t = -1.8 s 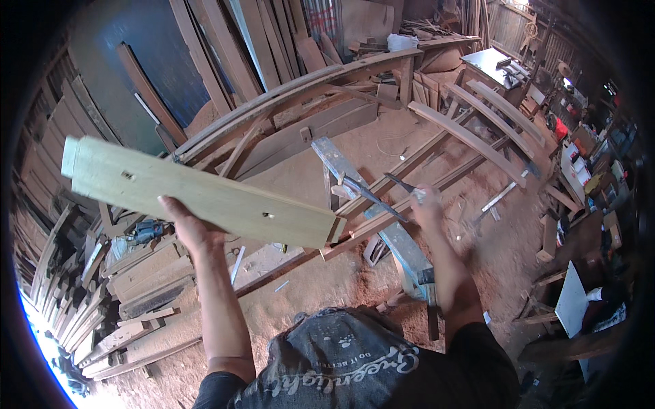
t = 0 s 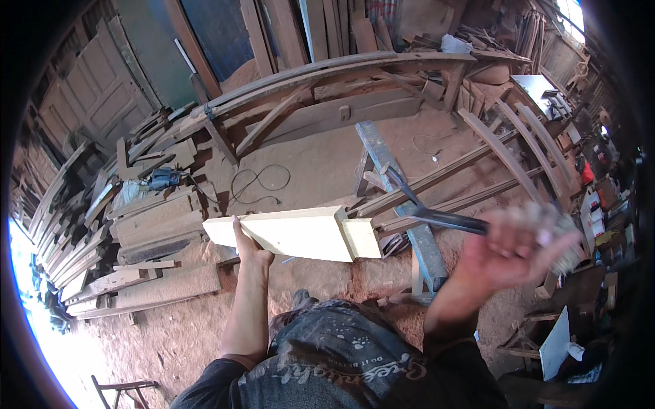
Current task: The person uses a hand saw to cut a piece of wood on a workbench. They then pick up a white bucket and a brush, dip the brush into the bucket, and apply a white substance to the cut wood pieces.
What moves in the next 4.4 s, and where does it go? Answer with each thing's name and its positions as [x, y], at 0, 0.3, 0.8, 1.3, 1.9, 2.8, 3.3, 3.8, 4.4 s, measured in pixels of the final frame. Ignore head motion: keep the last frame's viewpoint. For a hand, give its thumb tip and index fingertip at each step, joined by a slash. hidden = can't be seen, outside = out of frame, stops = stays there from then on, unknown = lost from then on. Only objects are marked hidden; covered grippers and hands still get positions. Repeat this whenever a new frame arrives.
pale curved wooden plank with tenons: [292, 234] [288, 228] [296, 234] [275, 230] [267, 184] [271, 161] [383, 144] [372, 141] [391, 124]
shorter chisel with frayed handle: [481, 226] [453, 220] [482, 216] [441, 179] [429, 181] [444, 188] stops
left hand: [236, 217]/[256, 215] [234, 218]/[254, 214] [239, 220]/[261, 212] [213, 216]/[236, 204] [222, 172]/[239, 155] [274, 165]/[273, 154] [397, 191]/[374, 169] [355, 243]/[353, 227] [357, 243]/[353, 226]
right hand: [568, 233]/[538, 242] [534, 212]/[504, 225] [567, 207]/[539, 221] [436, 186]/[444, 173] [423, 193]/[434, 171] [416, 209]/[417, 197] [377, 237]/[380, 219] [378, 238]/[382, 225] [380, 239]/[388, 232]

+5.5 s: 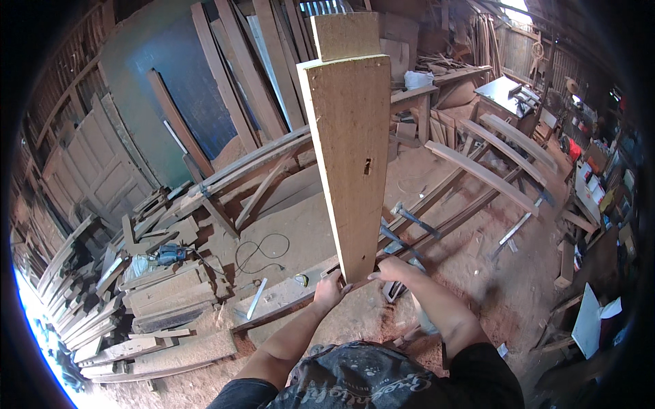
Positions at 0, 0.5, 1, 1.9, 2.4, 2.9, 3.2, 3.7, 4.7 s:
pale curved wooden plank with tenons: [351, 158] [360, 155] [353, 215] [232, 197] [289, 182] [319, 185] [330, 182] [343, 177] [264, 183]
left hand: [351, 285]/[342, 278] [351, 284]/[344, 276] [328, 187]/[331, 157] [266, 215]/[261, 213] [318, 213]/[302, 211] [334, 232]/[317, 223] [332, 281]/[323, 269] [335, 282]/[324, 276] [332, 283]/[329, 269]
right hand: [369, 277]/[374, 265] [359, 269]/[364, 254] [396, 252]/[376, 244] [369, 267]/[378, 252] [367, 267]/[374, 252] [348, 273]/[349, 259] [346, 274]/[346, 260] [344, 273]/[345, 262] [342, 271]/[341, 260]

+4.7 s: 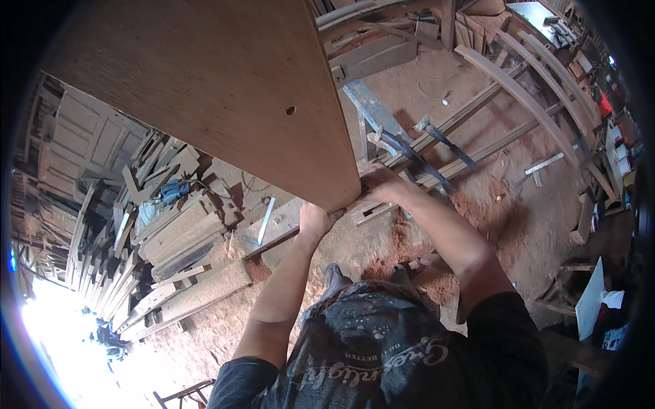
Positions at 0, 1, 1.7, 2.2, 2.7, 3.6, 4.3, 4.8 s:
pale curved wooden plank with tenons: [251, 97] [264, 98] [271, 90] [476, 167] [446, 196] [442, 206] [487, 131] [343, 87]
left hand: [344, 212]/[340, 195] [340, 210]/[337, 194] [346, 207]/[341, 189] [349, 220]/[342, 203] [351, 225]/[345, 209] [350, 230]/[344, 210] [348, 217]/[343, 200] [341, 214]/[333, 206]
right hand: [356, 198]/[354, 182] [360, 199]/[357, 185] [347, 210]/[358, 154] [334, 210]/[344, 165] [339, 209]/[359, 164] [334, 208]/[360, 168] [345, 209]/[356, 169] [361, 196]/[359, 185]

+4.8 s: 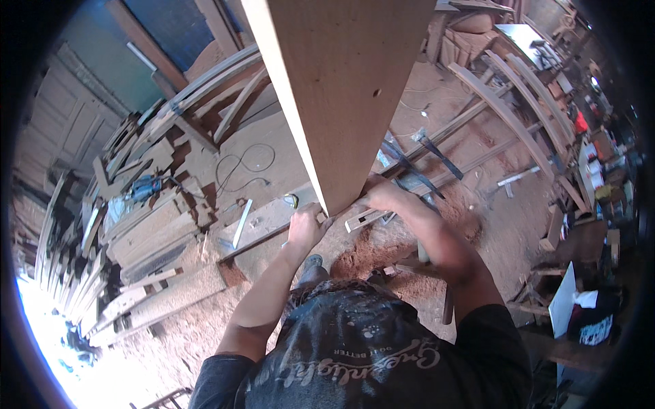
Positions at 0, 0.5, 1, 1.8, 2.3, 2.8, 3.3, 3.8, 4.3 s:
pale curved wooden plank with tenons: [343, 92] [323, 102] [295, 93] [232, 64] [219, 94] [240, 98] [279, 43] [307, 139] [253, 238]
shorter chisel with frayed handle: [438, 154] [438, 154] [438, 154] [438, 154] [438, 154] [438, 154] [438, 154] [438, 154] [401, 147]
longer chisel with frayed handle: [411, 170] [411, 170] [411, 170] [411, 170] [411, 170] [411, 170] [411, 170] [411, 170] [389, 151]
left hand: [332, 220]/[324, 212] [332, 219]/[319, 206] [331, 217]/[321, 206] [332, 217]/[320, 204] [326, 193]/[318, 179] [321, 190]/[316, 176] [272, 103]/[277, 100] [261, 202]/[253, 198] [236, 283]/[227, 285]
right hand: [353, 203]/[350, 191] [354, 206]/[354, 190] [352, 206]/[352, 191] [347, 205]/[343, 191] [344, 205]/[341, 186] [388, 261]/[389, 252] [371, 287]/[375, 283] [403, 192]/[442, 175] [406, 167]/[416, 158]

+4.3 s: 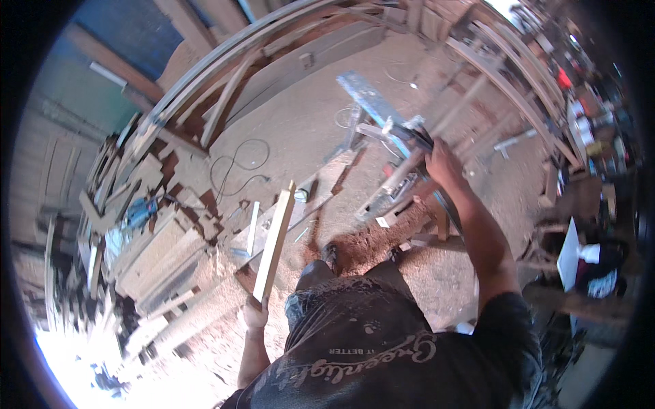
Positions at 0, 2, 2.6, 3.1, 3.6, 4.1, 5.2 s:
pale curved wooden plank with tenons: [274, 243] [438, 150] [457, 174] stops
longer chisel with frayed handle: [409, 138] [291, 208] stops
left hand: [267, 294]/[258, 298] [421, 156]/[435, 141] [418, 210]/[424, 185] [406, 350]/[406, 336] [371, 329]/[367, 327] [330, 299]/[331, 291] [398, 341]/[391, 332]
right hand: [427, 153]/[436, 143] [371, 339]/[376, 338] [445, 312]/[453, 306] [435, 373]/[416, 353] [374, 371]/[378, 356] [361, 380]/[369, 382] [434, 334]/[433, 337]

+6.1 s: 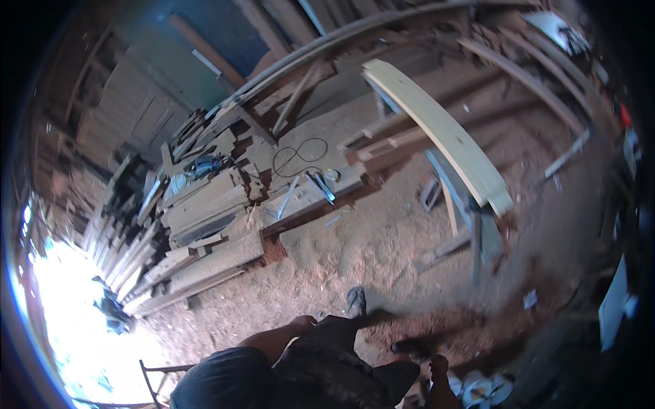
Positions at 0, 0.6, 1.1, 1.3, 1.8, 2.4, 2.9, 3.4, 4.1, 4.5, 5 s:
blue electric planer: [206, 167] [206, 167] [206, 167] [206, 167] [206, 167] [206, 167] [209, 160] [196, 181] [201, 190] stops
thin wooden strip: hidden hidden hidden hidden hidden hidden hidden [208, 154] [217, 146] [262, 154] [286, 199]
left hand: [320, 328]/[316, 322] [282, 313]/[284, 317] [278, 313]/[285, 319] [257, 277]/[264, 282] [268, 281]/[276, 287] [245, 220]/[236, 225] [231, 178]/[212, 193] [236, 184]/[217, 196] [234, 186]/[216, 202] [226, 206]/[214, 206] [252, 303]/[268, 313]
right hand: [430, 355]/[430, 357] [341, 228]/[343, 229] [281, 216]/[286, 216] [259, 202]/[264, 202] [242, 190]/[241, 180] [238, 186]/[239, 177] [211, 159]/[212, 151] [190, 179]/[193, 176] [230, 148]/[233, 151] [270, 174]/[273, 172] [298, 213]/[304, 214]

